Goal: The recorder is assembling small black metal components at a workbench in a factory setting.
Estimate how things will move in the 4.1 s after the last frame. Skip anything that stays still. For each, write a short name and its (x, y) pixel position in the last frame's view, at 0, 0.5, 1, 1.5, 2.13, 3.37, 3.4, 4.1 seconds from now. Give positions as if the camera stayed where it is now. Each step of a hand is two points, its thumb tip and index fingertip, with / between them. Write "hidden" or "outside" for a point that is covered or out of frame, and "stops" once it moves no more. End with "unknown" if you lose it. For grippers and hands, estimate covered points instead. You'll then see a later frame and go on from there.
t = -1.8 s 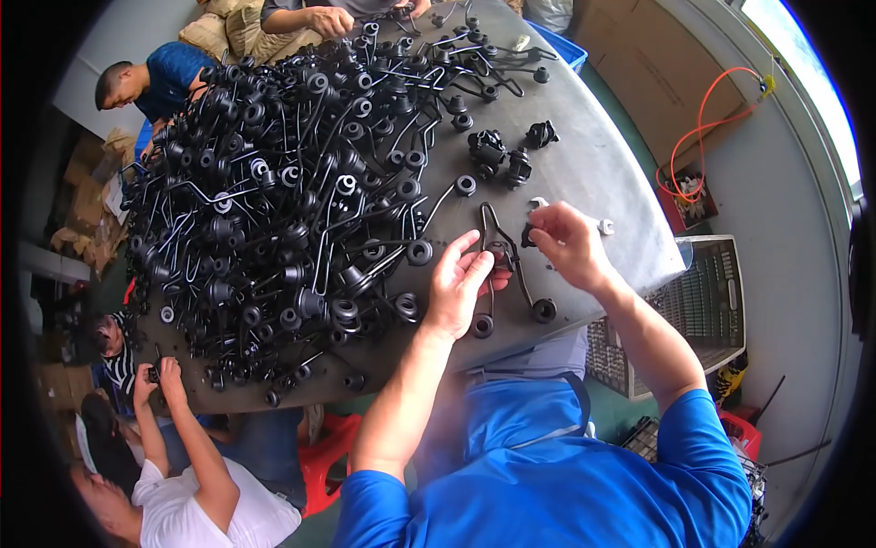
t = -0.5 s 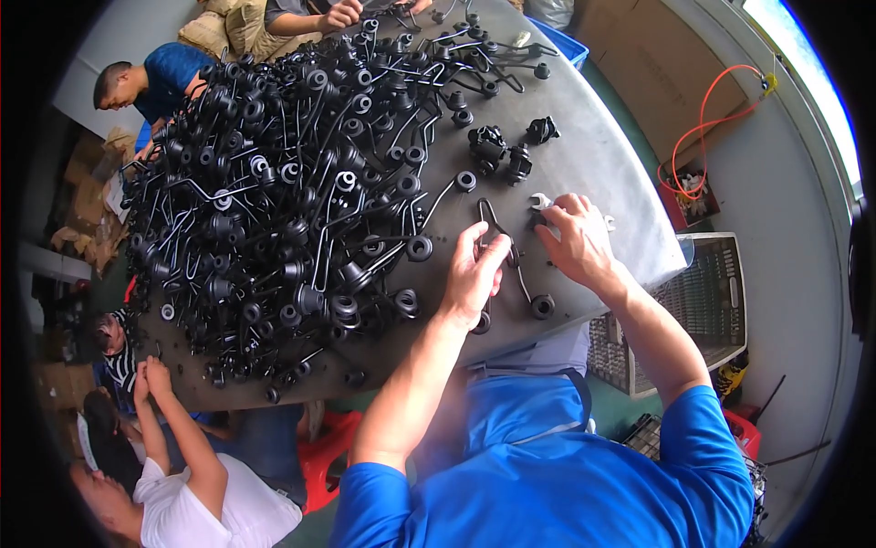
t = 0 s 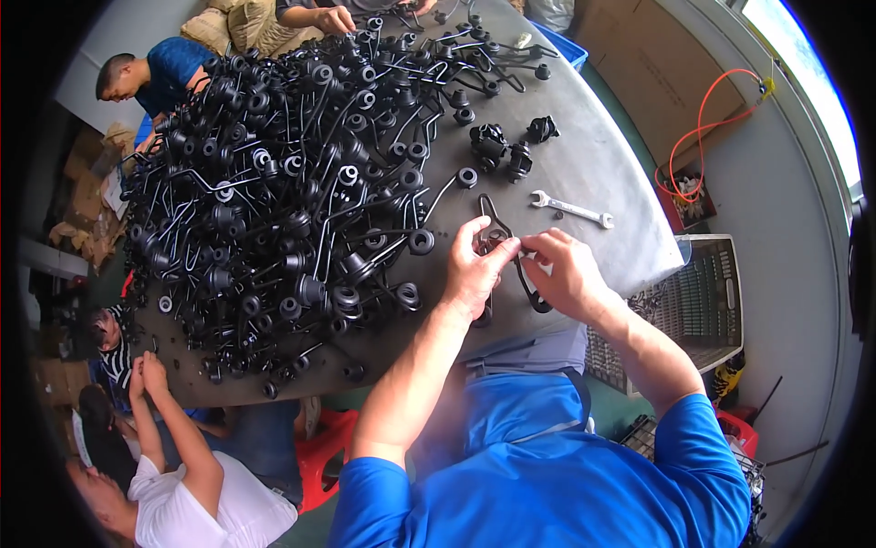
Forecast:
black wire frame with round ends: (509, 258) (504, 258) (512, 260) (522, 258) (525, 248) (520, 254) stops
left hand: (514, 240)/(490, 220) (476, 230)/(496, 235) (478, 231)/(501, 232) (500, 225)/(508, 230) (508, 215)/(517, 222) (501, 221)/(509, 220) (495, 223)/(501, 222) (495, 225)/(509, 225)
right hand: (531, 262)/(527, 246) (509, 259)/(523, 263) (558, 221)/(564, 215) (539, 254)/(536, 244) (542, 247)/(541, 243) (544, 231)/(543, 258) (540, 228)/(538, 256) (533, 234)/(542, 273)

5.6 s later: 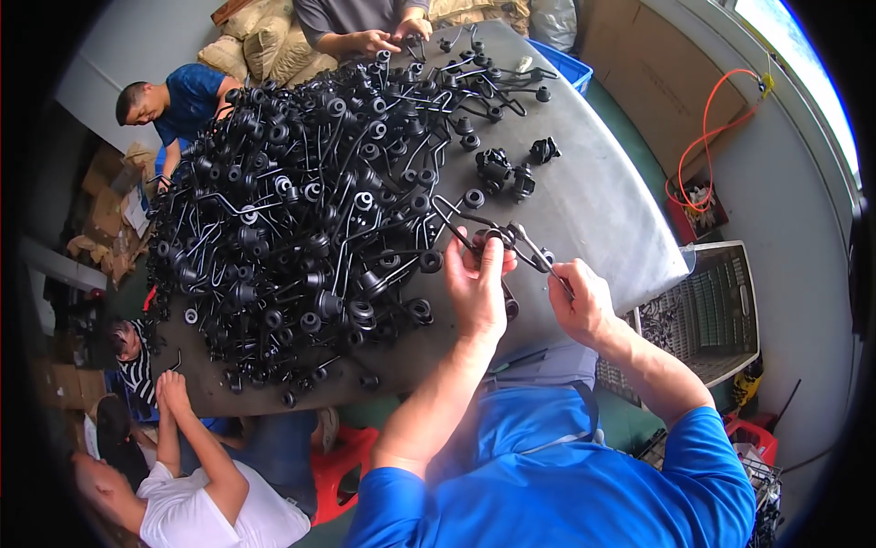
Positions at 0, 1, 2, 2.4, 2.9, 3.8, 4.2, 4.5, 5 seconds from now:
black wire frame with round ends: (498, 240) (528, 261) hidden hidden hidden hidden hidden hidden hidden
silver open-end wrench: (541, 255) (607, 233) (573, 228) stops
black wire frame with round ends: hidden hidden hidden hidden (462, 274) (453, 261) (465, 271) (456, 264) (468, 245)
black wire frame with round ends: hidden hidden hidden hidden hidden (401, 246) (362, 198) (344, 179) (312, 158)
left hand: (491, 241)/(468, 225) (538, 306)/(519, 253) (463, 278)/(453, 248) (459, 221)/(448, 197) (480, 298)/(481, 288) (393, 262)/(388, 258) (358, 211)/(351, 213) (346, 179)/(340, 182) (268, 147)/(276, 147)
right hand: (554, 281)/(557, 272) (638, 175)/(629, 190) (676, 340)/(675, 342) (707, 234)/(708, 228) (495, 310)/(487, 264) (494, 271)/(491, 263) (516, 282)/(511, 271) (510, 269)/(506, 259) (563, 227)/(560, 209)

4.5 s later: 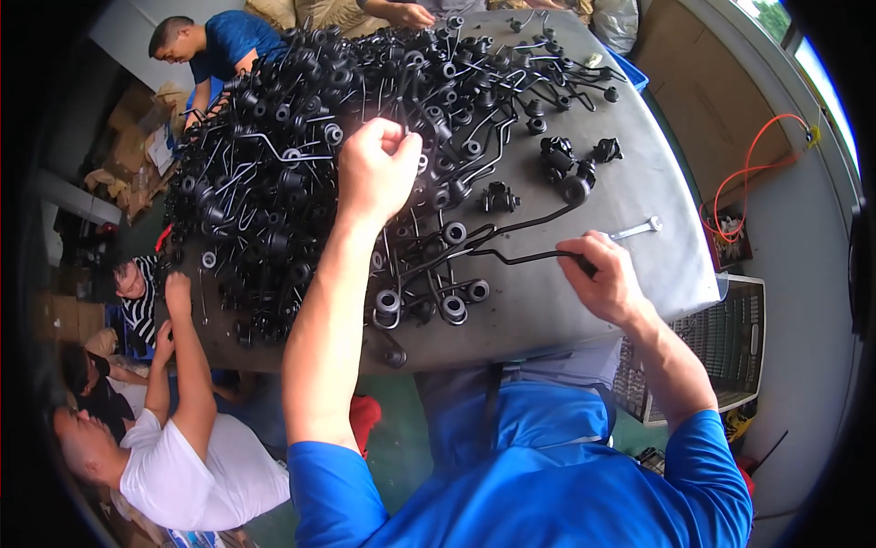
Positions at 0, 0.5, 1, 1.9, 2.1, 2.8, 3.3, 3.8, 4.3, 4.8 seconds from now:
black wire frame with round ends: (513, 247) (542, 230) (524, 207) hidden hidden (504, 258) (470, 332) (483, 322) (516, 329) (534, 329)
black wire frame with round ends: (411, 137) (385, 108) hidden hidden hidden hidden hidden hidden hidden hidden
tangled bunch of black wire frames: hidden (431, 293) (414, 294) (443, 114) (469, 155) (488, 187) (492, 217) (488, 198) (502, 216) (492, 219)
left hand: (413, 137)/(405, 140) (337, 86)/(344, 88) (346, 154)/(338, 152) (424, 121)/(419, 120) (449, 151)/(441, 154) (500, 147)/(486, 139) (497, 199)/(490, 187) (491, 190)/(485, 186) (498, 222)/(495, 205) (495, 224)/(490, 216)
right hand: (566, 262)/(564, 251) (638, 232)/(644, 214) (631, 198)/(638, 181) unknown

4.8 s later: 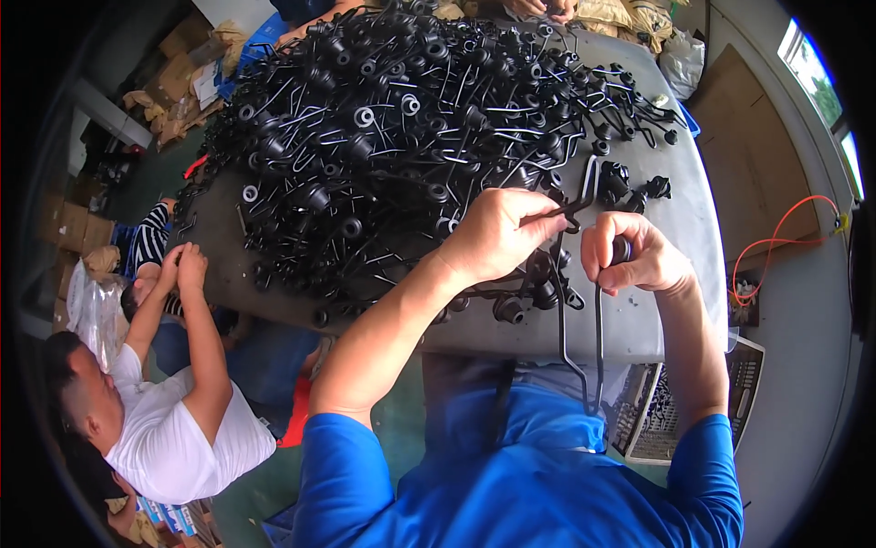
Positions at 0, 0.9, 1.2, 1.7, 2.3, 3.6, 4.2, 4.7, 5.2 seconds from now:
black wire frame with round ends: (580, 329) (704, 238) (684, 250) (680, 260) stops
tangled bunch of black wire frames: (558, 219) (554, 231) (539, 248) (429, 220) (468, 261) (467, 229) hidden hidden hidden
black wire frame with round ends: hidden hidden hidden hidden hidden hidden (556, 287) (564, 295) (597, 267)
left hand: (561, 224)/(557, 216) (558, 209)/(556, 224) (536, 222)/(539, 232) (412, 213)/(414, 202) (432, 235)/(427, 220) (454, 172)/(441, 173) (506, 260)/(493, 210) (498, 249)/(476, 203) (500, 231)/(490, 188)
right hand: (602, 287)/(610, 264) (719, 262)/(725, 263) (689, 282)/(699, 271) (492, 335)/(500, 294) (491, 283)/(488, 277) (614, 250)/(612, 232) (570, 308)/(573, 271) (621, 276)/(623, 260) (615, 197)/(628, 211)

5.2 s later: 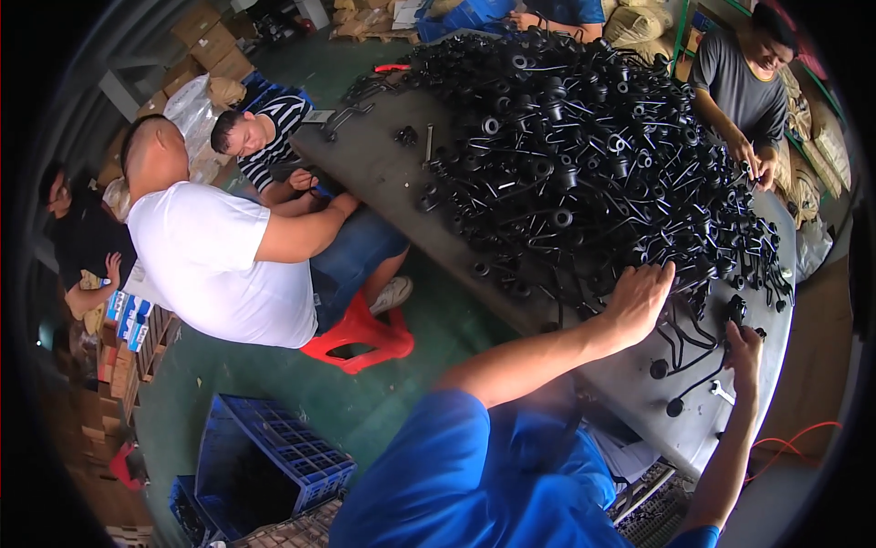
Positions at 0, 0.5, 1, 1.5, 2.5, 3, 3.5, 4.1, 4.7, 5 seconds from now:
black wire frame with round ends: (705, 363) (680, 364) (681, 368) (693, 361) stops
black metal clamp: (735, 339) (735, 339) (735, 339) (735, 339) (735, 367) (718, 373) (723, 361) (719, 370) stops
left hand: (654, 297)/(668, 261) (659, 325)/(672, 261) (691, 260)/(691, 237) (685, 255)/(691, 229) (699, 363)/(711, 340) (690, 377)/(704, 350) (726, 368)/(717, 355) stops
right hand: (730, 324)/(730, 340) (689, 362)/(704, 340) (697, 367)/(705, 353) (718, 355)/(740, 337) (718, 372)/(747, 361) (709, 379)/(729, 368) (708, 372)/(739, 357) (730, 372)/(719, 375) (727, 374)/(717, 370) (720, 380)/(712, 378)

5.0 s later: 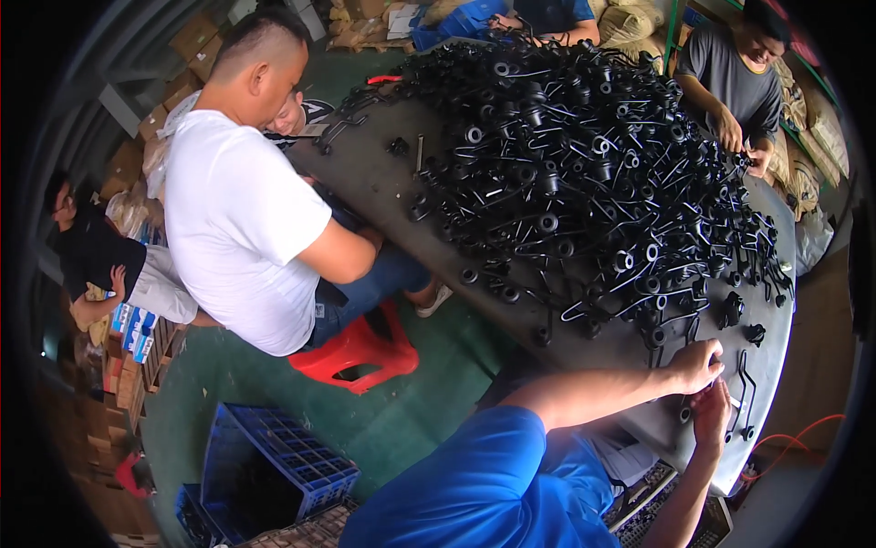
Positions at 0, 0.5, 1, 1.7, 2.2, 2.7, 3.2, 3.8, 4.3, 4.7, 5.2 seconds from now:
left hand: (718, 366)/(714, 355) (719, 365)/(715, 354) (722, 366)/(718, 355) (722, 355)/(717, 345) (722, 356)/(717, 345) (722, 359)/(718, 347) (719, 371)/(720, 340) (718, 365)/(716, 356) (716, 363)/(711, 356) (713, 359)/(710, 357) (709, 346)/(702, 348)
right hand: (718, 380)/(710, 379) (719, 381)/(711, 376) (725, 369)/(712, 361) (707, 374)/(711, 365) (708, 373)/(713, 361) (724, 376)/(737, 357) (700, 375)/(714, 352) (709, 369)/(718, 357) (706, 372)/(714, 357) (705, 376)/(710, 359) (696, 367)/(704, 351)

